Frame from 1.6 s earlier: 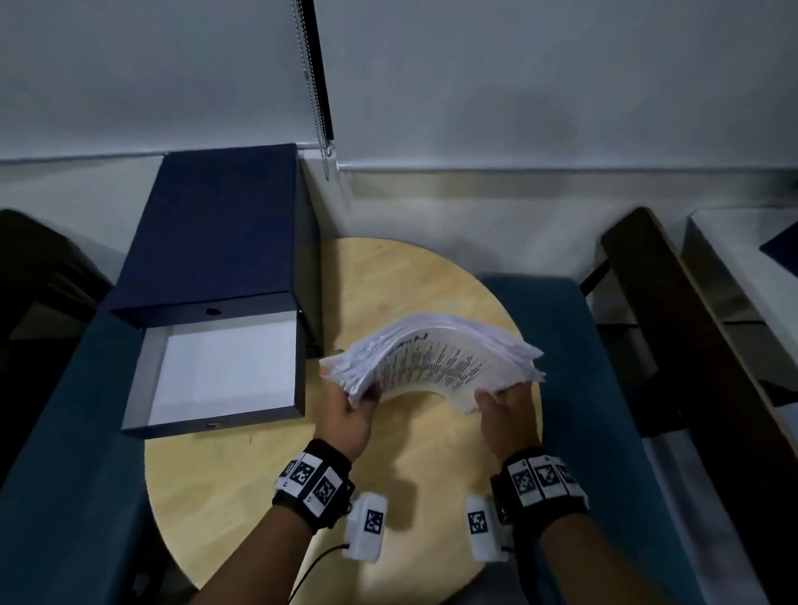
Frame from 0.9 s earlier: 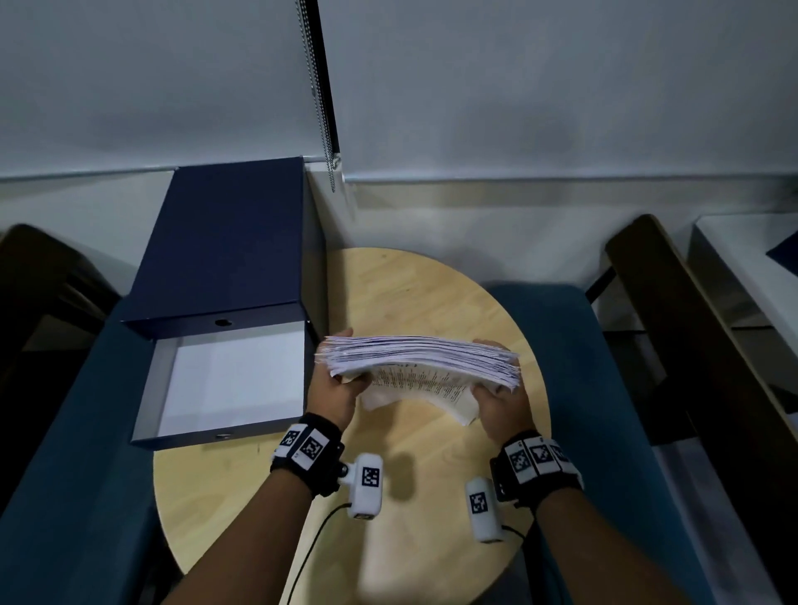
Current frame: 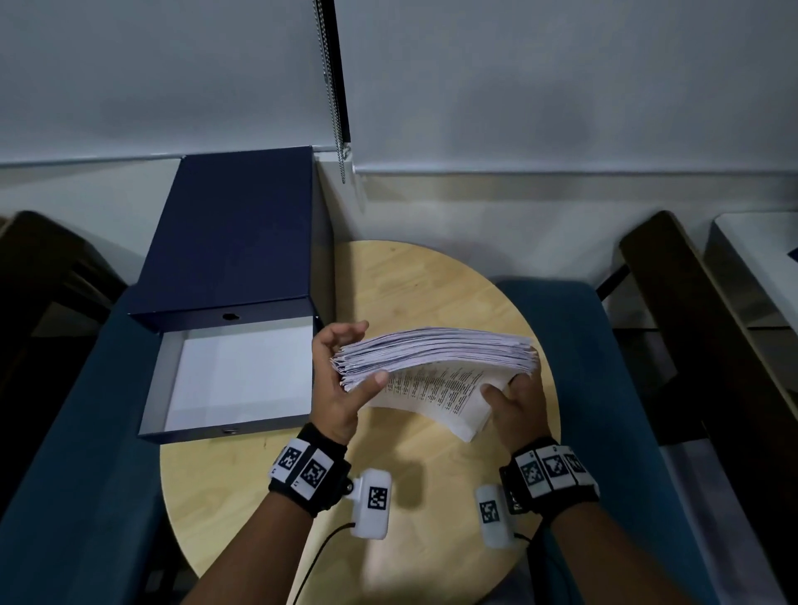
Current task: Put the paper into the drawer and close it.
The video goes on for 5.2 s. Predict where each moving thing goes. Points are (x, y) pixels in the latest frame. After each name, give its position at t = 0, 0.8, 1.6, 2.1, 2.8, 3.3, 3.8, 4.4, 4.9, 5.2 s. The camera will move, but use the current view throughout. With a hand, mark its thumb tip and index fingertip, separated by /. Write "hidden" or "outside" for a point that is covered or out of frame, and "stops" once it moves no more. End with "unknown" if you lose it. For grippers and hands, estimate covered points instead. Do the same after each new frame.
stack of printed white paper: (435, 372) (434, 367) (427, 370) (417, 353) (419, 366) stops
left hand: (387, 369)/(354, 331) (358, 343)/(342, 317) (387, 392)/(357, 351) (382, 386)/(358, 332) (360, 336)/(347, 320) (350, 337)/(355, 327) (350, 331)/(360, 326) (351, 324)/(358, 332) (354, 324)/(356, 337) (346, 330)/(353, 336)
right hand: (487, 389)/(505, 344) (487, 361)/(500, 342) (489, 405)/(505, 345) (480, 383)/(481, 337) (475, 363)/(495, 325) (501, 339)/(484, 339) (501, 338)/(482, 337) (494, 330)/(487, 333) (486, 330)/(487, 330) (495, 331)/(486, 331)

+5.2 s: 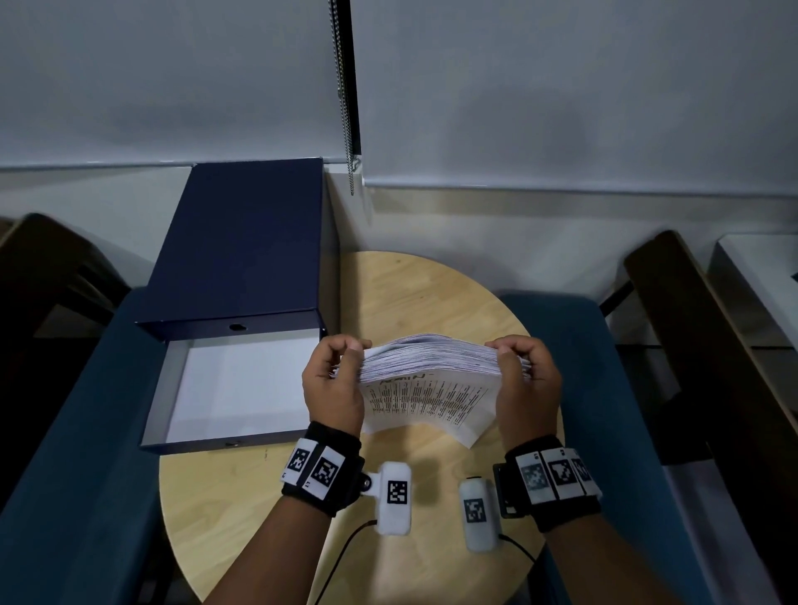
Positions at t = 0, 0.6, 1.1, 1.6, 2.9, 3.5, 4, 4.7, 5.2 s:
stack of printed white paper: (429, 380) (424, 368) (428, 395) (427, 393) (423, 370) (421, 368) (433, 383) (443, 387) (440, 359)
left hand: (356, 346)/(362, 352) (375, 354)/(369, 335) (369, 373)/(354, 351) (355, 353)/(362, 353) (368, 359)/(370, 344) (380, 370)/(378, 354) (387, 396)/(375, 375) (404, 370)/(388, 348) (402, 370)/(391, 353)
right hand: (505, 351)/(496, 350) (482, 365)/(485, 340) (484, 395)/(503, 367) (506, 369)/(492, 371) (474, 370)/(477, 354) (470, 390)/(478, 366) (475, 416)/(481, 399) (487, 407)/(496, 361) (471, 386)/(488, 371)

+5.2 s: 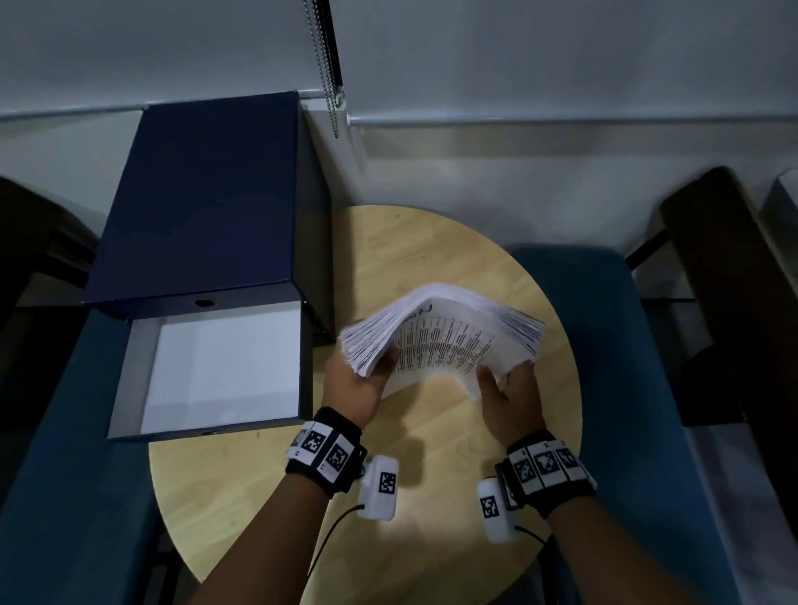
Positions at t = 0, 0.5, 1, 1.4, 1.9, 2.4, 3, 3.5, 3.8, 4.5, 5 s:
stack of printed white paper: (440, 333) (426, 339) (433, 333) (436, 350) (422, 336) (430, 324) (462, 365) (521, 379) (482, 368) (462, 384) (456, 395)
left hand: (395, 349)/(382, 329) (388, 362)/(369, 327) (386, 348)/(373, 329) (391, 353)/(361, 316) (392, 332)/(374, 310) (394, 332)/(376, 312) (442, 338)/(435, 314) (406, 350)/(384, 320) (378, 357)/(356, 333) (376, 397)/(360, 365) (384, 401)/(370, 376)
right hand: (477, 364)/(497, 344) (473, 376)/(492, 337) (478, 359)/(485, 338) (500, 350)/(532, 304) (435, 330)/(465, 256) (402, 340)/(435, 258) (459, 333)/(444, 305) (664, 350)/(666, 332) (589, 383)/(596, 359) (554, 423)/(581, 389) (433, 419)/(455, 345)

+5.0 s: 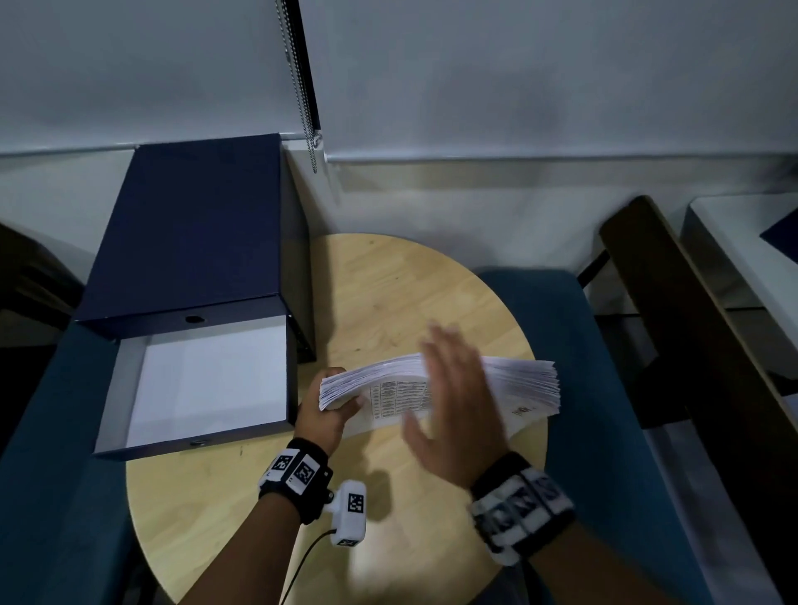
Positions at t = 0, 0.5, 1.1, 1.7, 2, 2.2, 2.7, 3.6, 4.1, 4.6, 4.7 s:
stack of printed white paper: (431, 388) (439, 383) (436, 383) (439, 393) (462, 373) (416, 358) (430, 353) (414, 376) (414, 376) (408, 359) (408, 348)
left hand: (366, 402)/(352, 381) (359, 399)/(350, 380) (365, 398)/(352, 381) (355, 395)/(351, 383) (383, 378)/(382, 373) (396, 345)/(396, 326) (373, 335)/(359, 313) (336, 322)/(343, 322) (337, 319)/(343, 323) (359, 331)/(347, 323) (354, 325)/(339, 315)
right hand: (412, 406)/(427, 339) (371, 422)/(362, 357) (438, 393)/(445, 330) (359, 419)/(347, 362) (399, 372)/(397, 335) (449, 349)/(442, 348) (486, 343)/(492, 325) (485, 318)/(481, 327) (480, 312)/(480, 322) (460, 347)/(468, 328) (463, 336)/(473, 319)

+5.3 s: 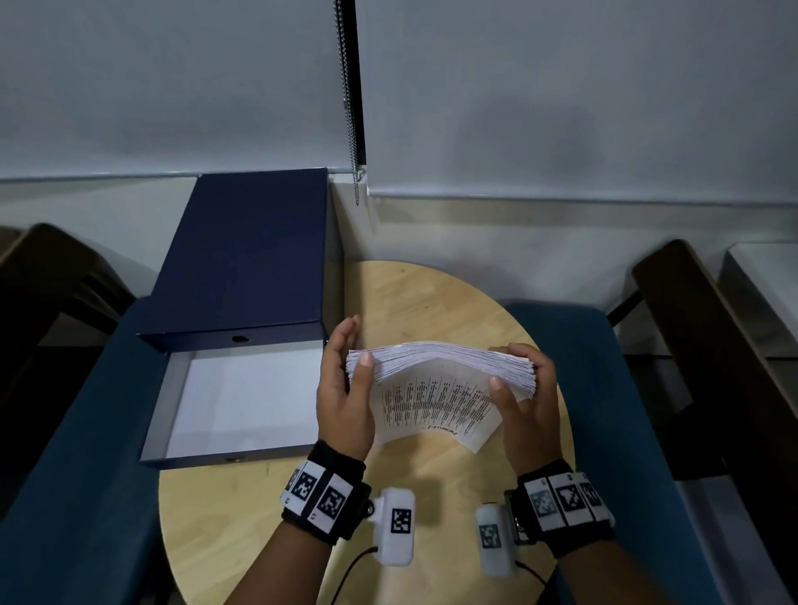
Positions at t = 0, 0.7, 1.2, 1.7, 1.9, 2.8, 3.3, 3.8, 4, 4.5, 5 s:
stack of printed white paper: (436, 390) (436, 388) (439, 382) (435, 390) (436, 390) (434, 390) (453, 377) (429, 386) (431, 384) (436, 381) (432, 388)
left hand: (366, 355)/(352, 323) (352, 337)/(365, 324) (389, 390)/(378, 354) (384, 367)/(378, 354) (383, 369)/(379, 355) (389, 375)/(376, 353) (396, 378)/(380, 336) (384, 372)/(375, 360) (384, 373)/(377, 356) (384, 354)/(373, 336) (390, 384)/(375, 370)
right hand: (494, 381)/(510, 349) (515, 347)/(502, 353) (496, 398)/(510, 349) (498, 367)/(503, 350) (498, 367)/(503, 352) (493, 379)/(501, 355) (352, 394)/(363, 312) (426, 389)/(449, 321) (484, 363)/(512, 299) (492, 345)/(504, 336) (478, 392)/(491, 370)

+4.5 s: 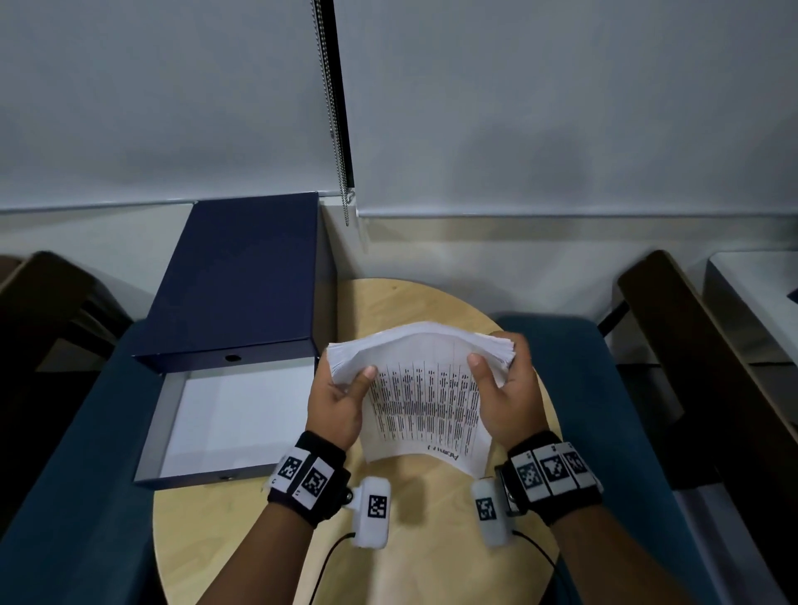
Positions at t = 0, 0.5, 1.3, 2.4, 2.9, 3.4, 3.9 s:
left hand: (371, 368)/(360, 351) (378, 398)/(364, 385) (380, 398)/(369, 379) (391, 387)/(365, 356) (356, 359)/(366, 363) (361, 378)/(355, 353) (381, 375)/(371, 358)
right hand: (473, 356)/(483, 347) (464, 403)/(476, 381) (464, 399)/(474, 378) (475, 388)/(497, 346) (491, 357)/(486, 362) (492, 372)/(493, 353) (472, 388)/(485, 366)

